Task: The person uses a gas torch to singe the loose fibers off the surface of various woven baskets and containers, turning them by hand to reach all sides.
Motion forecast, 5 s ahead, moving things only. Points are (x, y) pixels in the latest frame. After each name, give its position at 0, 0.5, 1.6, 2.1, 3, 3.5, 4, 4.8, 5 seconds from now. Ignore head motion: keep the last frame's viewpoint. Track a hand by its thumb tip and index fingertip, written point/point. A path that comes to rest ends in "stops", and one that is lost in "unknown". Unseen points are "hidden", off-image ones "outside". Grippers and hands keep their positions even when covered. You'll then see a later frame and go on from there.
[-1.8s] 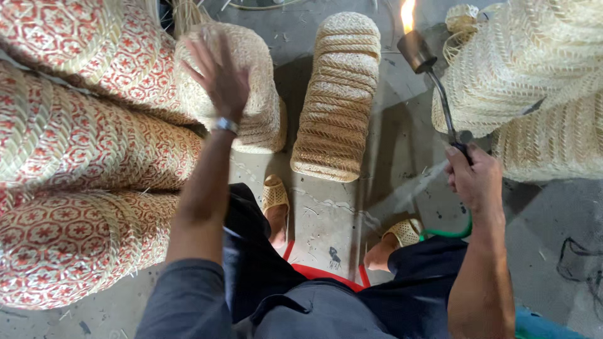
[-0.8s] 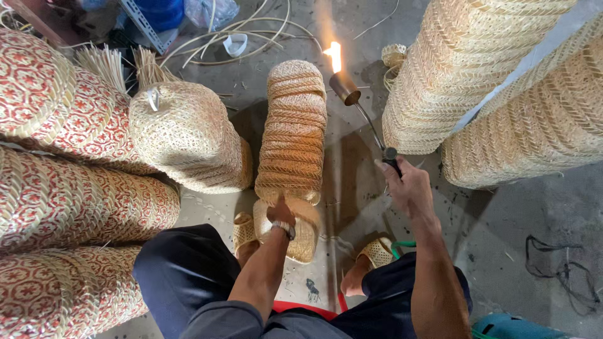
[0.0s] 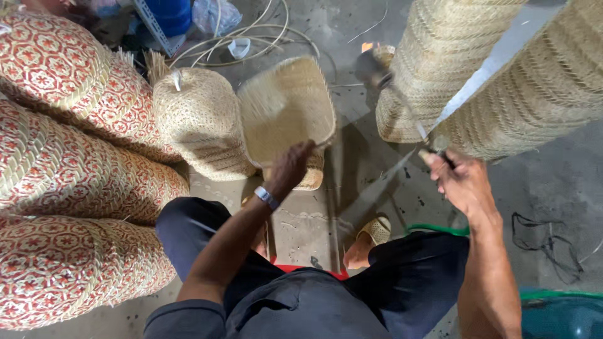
gas torch with green hose: (405, 108) (381, 110) (350, 86) (367, 74) (354, 96) (305, 146) (307, 133) (306, 138) (311, 140)
square woven straw basket with loop handle: (285, 111) (260, 82) (278, 89) (281, 101) (318, 182) (301, 135) (290, 126) (282, 108) (267, 99)
left hand: (305, 151)/(309, 151) (281, 145)/(283, 138) (286, 153)/(289, 148) (301, 160)/(301, 155) (278, 164)/(277, 163) (270, 160)/(273, 153) (269, 156)/(271, 148) (264, 147)/(261, 134) (255, 144)/(249, 130)
right hand: (428, 158)/(434, 172) (406, 156)/(414, 152) (371, 131)/(389, 135) (364, 135)/(377, 152) (371, 154)/(381, 149) (327, 180)/(335, 174) (326, 171)/(337, 170) (324, 174)/(333, 166) (329, 170)/(341, 171)

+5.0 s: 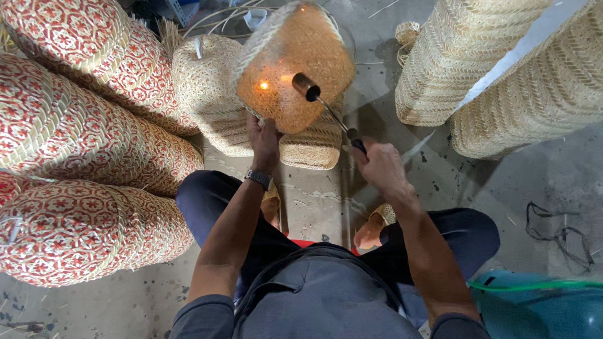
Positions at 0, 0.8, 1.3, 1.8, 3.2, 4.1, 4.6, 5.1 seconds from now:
gas torch with green hose: (333, 115) (334, 119) (345, 122) (363, 114) (378, 114) (396, 124) (379, 129) (374, 111)
square woven straw basket with loop handle: (294, 68) (265, 54) (259, 56) (269, 59) (286, 68) (303, 95) (296, 117) (277, 103)
left hand: (273, 118)/(268, 104) (256, 107)/(251, 104) (253, 109)/(248, 110) (246, 100)/(242, 96) (240, 48)/(235, 49) (302, 64)/(307, 56) (283, 89)/(279, 89) (256, 79)/(253, 90)
right hand: (350, 147)/(361, 149) (352, 154)/(368, 160) (368, 157)/(381, 160) (381, 149)/(393, 147) (399, 154)/(403, 158) (412, 166)/(417, 183) (400, 159)/(407, 176) (403, 147)/(414, 165)

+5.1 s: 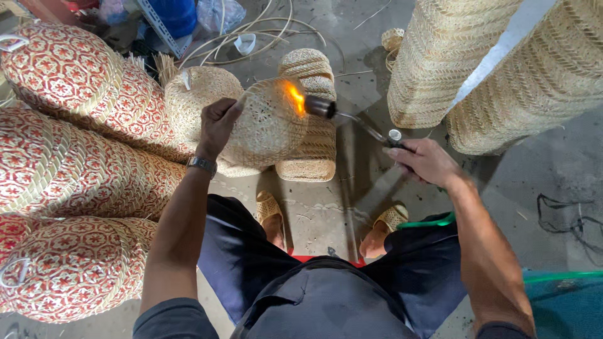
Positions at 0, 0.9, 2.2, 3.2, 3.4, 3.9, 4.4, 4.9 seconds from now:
gas torch with green hose: (358, 121) (365, 121) (363, 117) (360, 141) (376, 115) (374, 101) (371, 93) (382, 101)
square woven straw basket with loop handle: (265, 123) (251, 114) (247, 98) (252, 92) (255, 93) (264, 96) (277, 100) (284, 98)
left hand: (242, 103)/(241, 113) (192, 101)/(200, 112) (196, 108)/(211, 115) (205, 102)/(217, 90) (204, 92)/(218, 88) (218, 86)/(228, 96) (251, 94)/(256, 104) (256, 96)/(261, 110)
right hand: (390, 154)/(403, 170) (401, 154)/(407, 169) (389, 157)/(397, 172) (392, 170)/(400, 184) (408, 154)/(409, 165) (406, 134)/(414, 152) (404, 125)/(410, 141) (411, 136)/(422, 152)

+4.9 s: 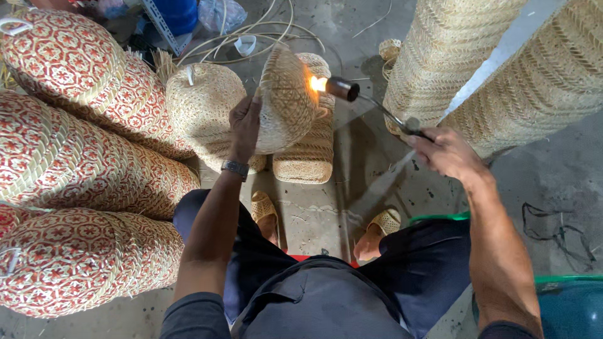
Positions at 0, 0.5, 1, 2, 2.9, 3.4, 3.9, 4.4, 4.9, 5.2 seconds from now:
gas torch with green hose: (381, 107) (365, 151) (405, 93) hidden hidden hidden (428, 47) (405, 46) (378, 56) (376, 58)
square woven straw basket with loop handle: (284, 101) (277, 97) (238, 69) (220, 99) (210, 143) (210, 143) (230, 71) (238, 46) stops
square woven straw basket with loop handle: (302, 169) (302, 169) (302, 169) (302, 169) (302, 169) (302, 169) (302, 169) (302, 169) (302, 169) (302, 155)
left hand: (257, 98)/(261, 112) (251, 103)/(246, 98) (191, 90)/(201, 87) (223, 112)/(198, 106) (178, 182)/(158, 178) (233, 138)/(210, 131) (254, 103)/(218, 69) (244, 97)/(214, 62) (310, 161)/(297, 158) (297, 163)/(288, 167)
right hand: (408, 143)/(418, 158) (402, 176)/(400, 172) (428, 138)/(430, 152) (321, 82)/(327, 97) unknown

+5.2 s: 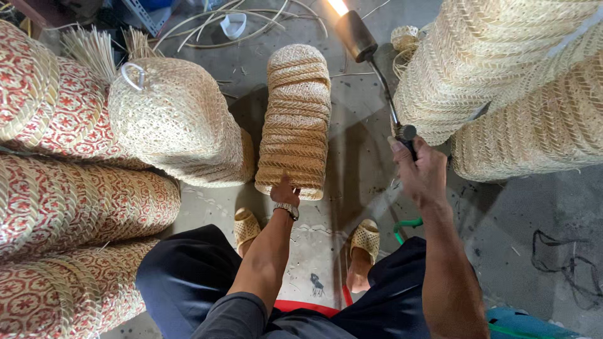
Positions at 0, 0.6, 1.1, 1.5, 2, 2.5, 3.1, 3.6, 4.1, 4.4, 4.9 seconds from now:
gas torch with green hose: (385, 89) (387, 104) (412, 135) (386, 171) (385, 174) (396, 162) (392, 185) (384, 182) (393, 168) (378, 158) (357, 180)
square woven straw basket with loop handle: (289, 187) (281, 220) (303, 221) (259, 170) (245, 166) (240, 147) (239, 116) (254, 118) (247, 124) (268, 130) (268, 132)
left hand: (290, 177)/(281, 180) (291, 204)/(276, 189) (294, 214)/(291, 201) (218, 130)/(221, 150) (181, 124)/(197, 139) (161, 122)/(185, 134) (177, 135)/(201, 116) (193, 127)/(216, 132) (188, 121)/(213, 130) (231, 130)/(243, 141) (239, 131)/(257, 133)
right hand: (394, 143)/(397, 153) (397, 154)/(403, 155) (427, 181)/(432, 182) (443, 224)/(444, 225) (436, 219)/(441, 224) (441, 215)/(454, 231) (433, 228)/(427, 225) (416, 220)/(425, 224) (427, 208)/(441, 225) (415, 209)/(429, 220) (397, 233)/(397, 220)

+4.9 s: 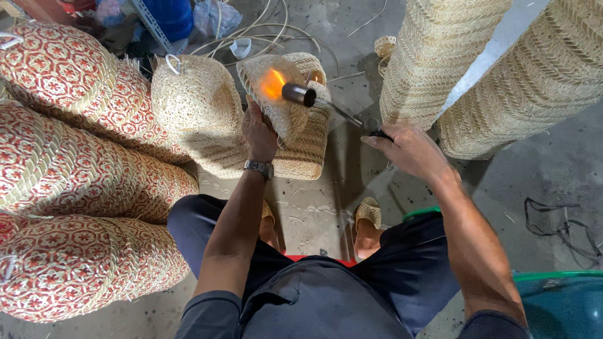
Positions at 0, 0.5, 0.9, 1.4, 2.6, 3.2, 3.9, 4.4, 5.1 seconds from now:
gas torch with green hose: (339, 110) (341, 120) (352, 98) (372, 115) (392, 87) (370, 111) (380, 74) (330, 80) (365, 79)
square woven straw basket with loop handle: (274, 95) (256, 85) (263, 79) (250, 62) (268, 78) (264, 71) (268, 77) (309, 95) (338, 145)
left hand: (252, 102)/(265, 105) (249, 103)/(236, 95) (242, 101)/(241, 95) (205, 89)/(218, 76) (209, 68)/(222, 77) (225, 78)/(238, 86) (289, 127)/(292, 123) (322, 154)/(326, 144) (317, 141)/(300, 117)
right hand: (371, 143)/(371, 138) (372, 149)/(385, 152) (386, 134)/(390, 136) (403, 143)/(408, 157) (425, 121)/(423, 130) (404, 144)/(414, 159) (412, 108)/(414, 118) (357, 108)/(365, 102) (383, 129)/(390, 128)

